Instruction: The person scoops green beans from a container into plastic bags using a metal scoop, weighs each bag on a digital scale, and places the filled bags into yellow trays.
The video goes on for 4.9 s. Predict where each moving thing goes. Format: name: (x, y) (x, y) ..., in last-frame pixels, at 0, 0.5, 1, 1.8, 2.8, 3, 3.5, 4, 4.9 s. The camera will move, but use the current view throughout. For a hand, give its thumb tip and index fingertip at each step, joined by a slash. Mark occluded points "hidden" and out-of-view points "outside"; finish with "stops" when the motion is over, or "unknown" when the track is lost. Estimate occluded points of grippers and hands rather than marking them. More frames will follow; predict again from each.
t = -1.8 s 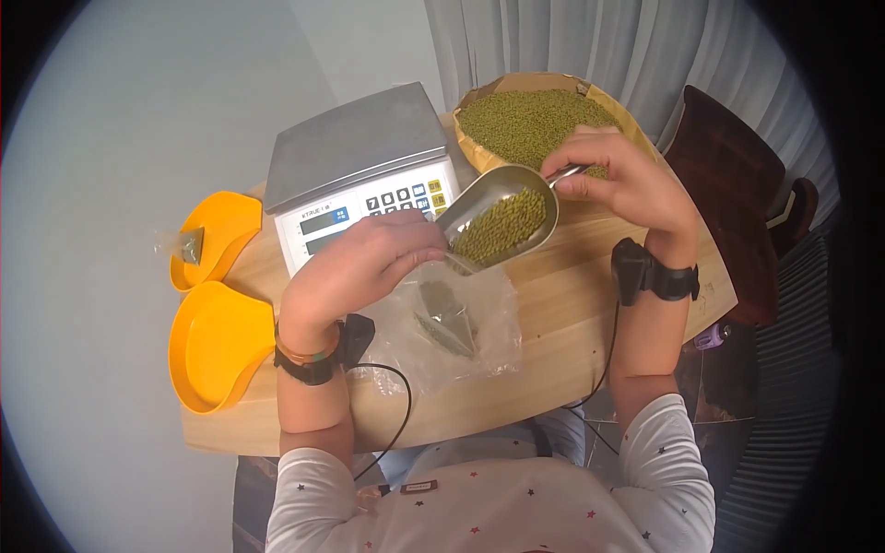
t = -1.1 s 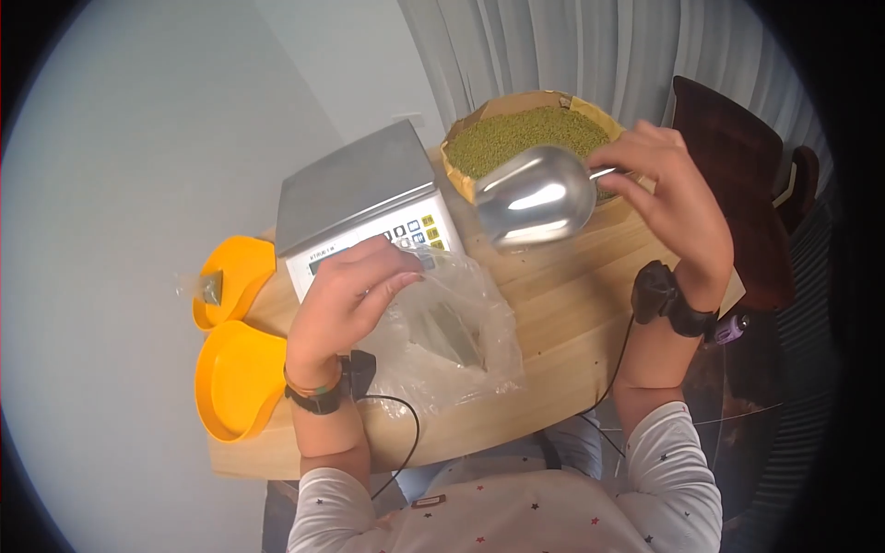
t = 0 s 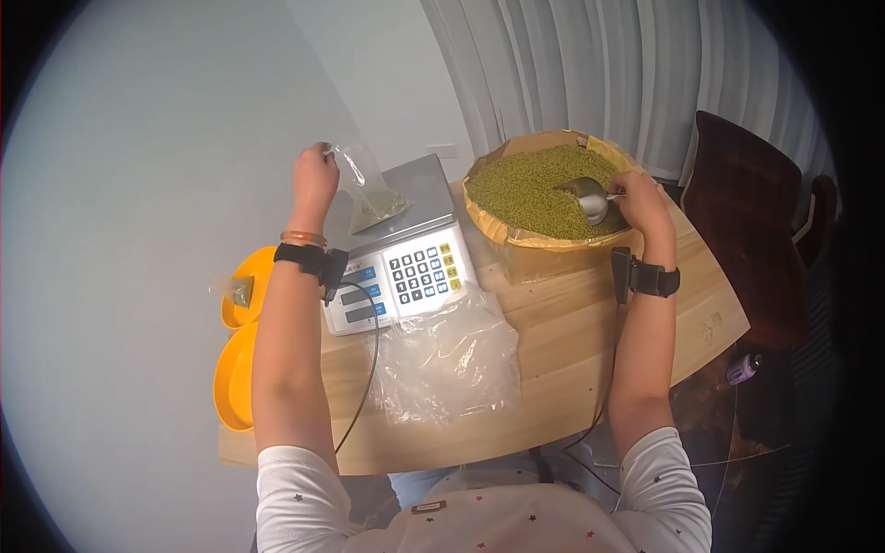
clear plastic bag: (368, 194) (362, 193) (362, 193) (362, 193) (362, 196) (360, 195) (264, 220) (239, 269) (238, 282)
clear plastic bag: hidden hidden (442, 364) (471, 380) (515, 355) (502, 351) (500, 322) (476, 329) (448, 302)
left hand: (329, 154)/(328, 149) (387, 236)/(374, 235) (416, 387)/(383, 396) (440, 349)/(431, 341) (361, 186)/(340, 194) (363, 186)/(356, 204) (249, 207)/(264, 215) (227, 270)/(238, 273) (316, 201)/(318, 191)
right hand: (622, 198)/(614, 191) (616, 174)/(616, 161) (556, 207)/(554, 189) (464, 341)/(438, 316) (561, 303)/(572, 288) (548, 304)/(559, 288) (523, 284)/(538, 268) (494, 293)/(503, 281) (472, 264)/(476, 258)

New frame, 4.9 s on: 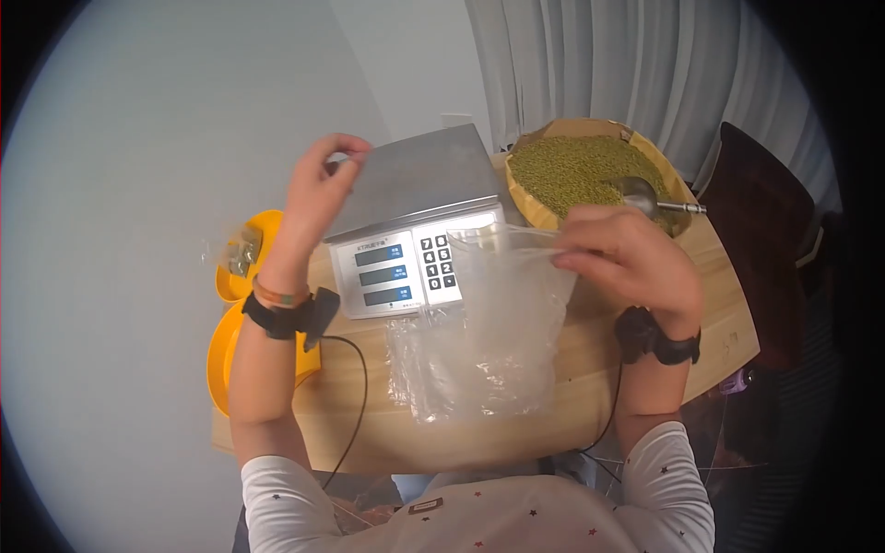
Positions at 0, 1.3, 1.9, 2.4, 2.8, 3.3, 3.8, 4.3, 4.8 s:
metal scoop: (639, 196) (634, 200) (639, 206) (636, 190) (603, 221) (558, 273) (650, 192) (633, 204) (630, 191)
clear plastic bag: (512, 297) (512, 324) (512, 313) (513, 326) (514, 321) (504, 344) (506, 331) (507, 324) (508, 324)
left hand: (354, 161)/(356, 149) (504, 298)/(496, 292) (499, 308)/(492, 301) (497, 309)/(485, 306) (503, 308)/(503, 299) (505, 310)/(504, 299) (492, 300)/(491, 291) (491, 303)/(489, 296) (496, 306)/(493, 298)
right hand: (563, 264)/(563, 256) (669, 205)/(661, 202) (665, 217)/(667, 213) (668, 210)/(667, 206) (652, 222)/(646, 215) (616, 251)/(612, 235) (684, 192)/(683, 184) (662, 209)/(662, 201) (665, 209)/(662, 204)

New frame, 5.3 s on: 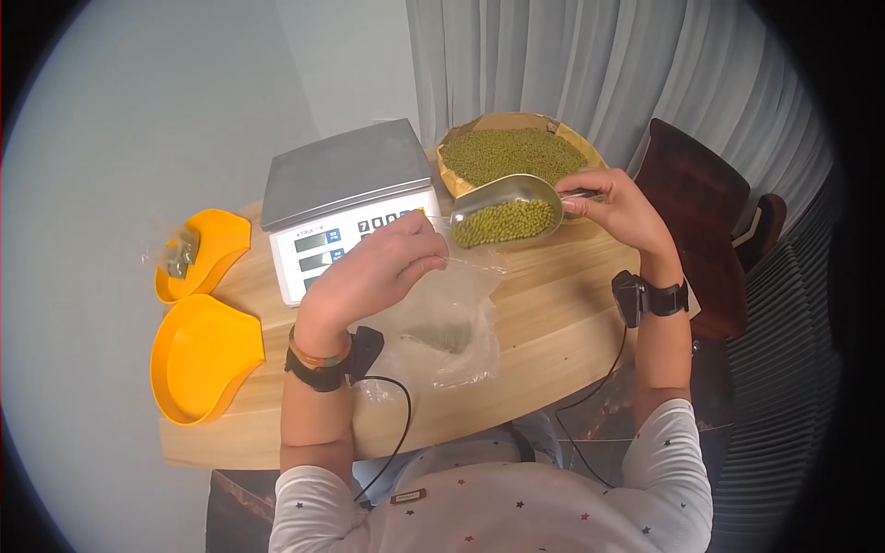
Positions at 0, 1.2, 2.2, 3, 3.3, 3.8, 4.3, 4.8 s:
metal scoop: (509, 213) (544, 184) (543, 175) (492, 227) (553, 159) (546, 184) (548, 172) (516, 198)
right hand: (562, 202)/(554, 192) (574, 187)/(570, 179) (587, 184)/(583, 177) (555, 212)/(545, 194) (598, 165)/(592, 154) (577, 189)/(575, 181) (584, 187)/(581, 181) (570, 197)/(563, 185)

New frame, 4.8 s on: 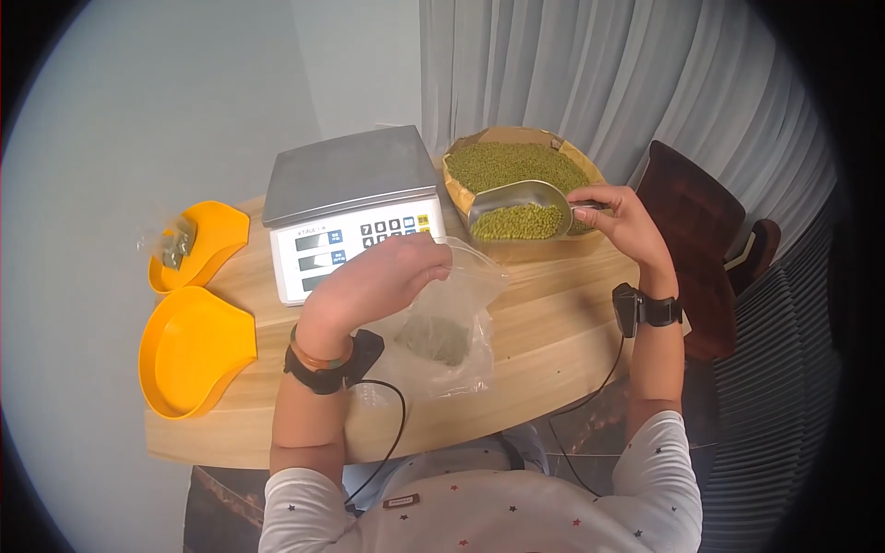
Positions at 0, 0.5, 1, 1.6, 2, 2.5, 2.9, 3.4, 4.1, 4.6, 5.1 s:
metal scoop: (521, 212) (501, 237) (545, 198) (547, 184) (541, 187) (494, 248) (526, 195) (531, 193) (541, 183) (503, 236) (500, 236)
right hand: (573, 213)/(567, 202) (563, 229)/(555, 213) (580, 198)/(574, 188) (582, 204)/(579, 196) (582, 203)/(576, 195) (551, 237)/(543, 221) (581, 200)/(573, 186) (560, 197)/(556, 188) (579, 204)/(574, 195) (557, 227)/(548, 214) (559, 219)/(548, 207)

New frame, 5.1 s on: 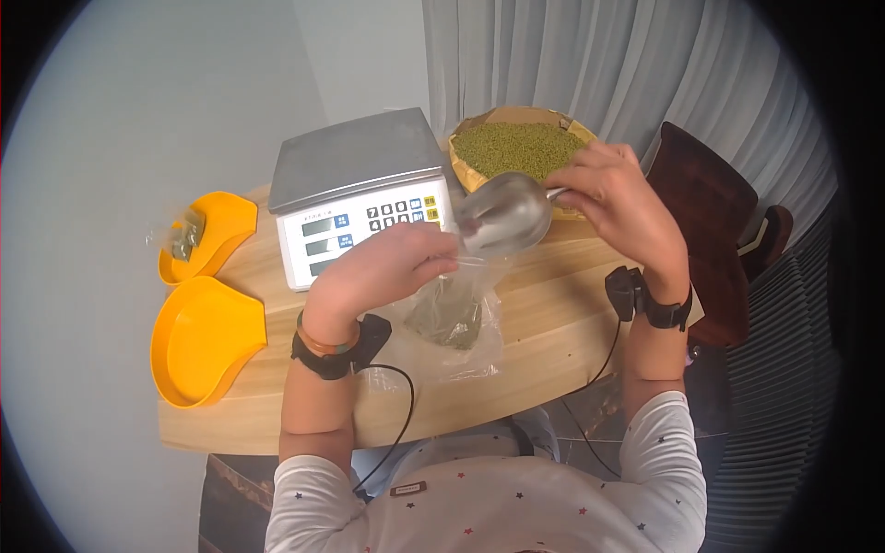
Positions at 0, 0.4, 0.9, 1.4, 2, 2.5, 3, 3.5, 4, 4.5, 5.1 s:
metal scoop: (505, 216) (580, 142) (545, 170) stops
clear plastic bag: (452, 299) (464, 279) (378, 132) (337, 147) (339, 141) (339, 141) (339, 141) (339, 141) (337, 142) (285, 130) (197, 208)
clear plastic bag: hidden hidden hidden hidden (434, 319) (438, 319) (485, 339) (499, 295) (507, 281) (491, 261) (478, 263)
left hand: (453, 267)/(446, 261) (459, 246)/(456, 240) (362, 58)/(353, 62) (316, 96)/(311, 94) (380, 279)/(350, 288) (383, 321)/(364, 318) (457, 297)/(458, 279) (353, 173)/(310, 157) (348, 122)/(331, 145) (275, 112)/(280, 117) (192, 195)/(197, 196)
right hand: (566, 197)/(555, 185) (625, 154)/(621, 140) (574, 167)/(567, 164) (579, 162)/(578, 152) (547, 214)/(537, 189) (524, 239)/(508, 212) (496, 287)/(490, 268) (553, 256)/(565, 240) (558, 241)/(569, 228) (527, 228)/(536, 217) (503, 226)/(511, 218)

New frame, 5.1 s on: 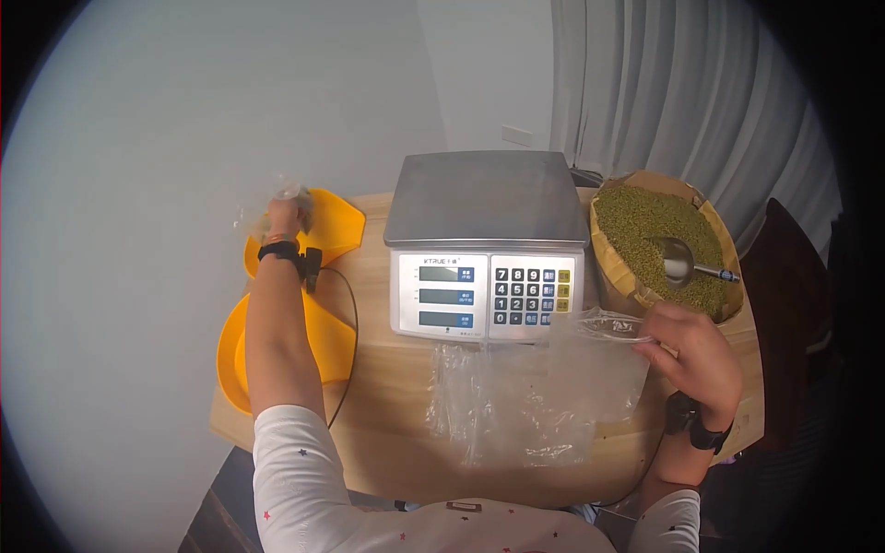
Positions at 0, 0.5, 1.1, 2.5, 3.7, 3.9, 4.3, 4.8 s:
metal scoop: (673, 260) (673, 260) (673, 260) (684, 269) (668, 335) (664, 351) (713, 284) (677, 274)
clear plastic bag: (597, 365) (605, 351) (607, 343) (585, 383) (580, 398) (572, 402) (580, 385) (581, 381)
left hand: (293, 188)/(299, 190) (293, 187)/(263, 180) (621, 298)/(629, 277) (594, 351)/(590, 339) (596, 367)/(601, 349) (599, 369)/(601, 350) (593, 359)/(592, 339) (593, 354)/(592, 333)
right hand: (641, 351)/(650, 343) (651, 342)/(655, 331) (656, 351)/(652, 327) (704, 283)/(705, 277) (712, 333)/(707, 318) (711, 347)/(710, 328) (751, 296)/(748, 287) (702, 287)/(699, 280)

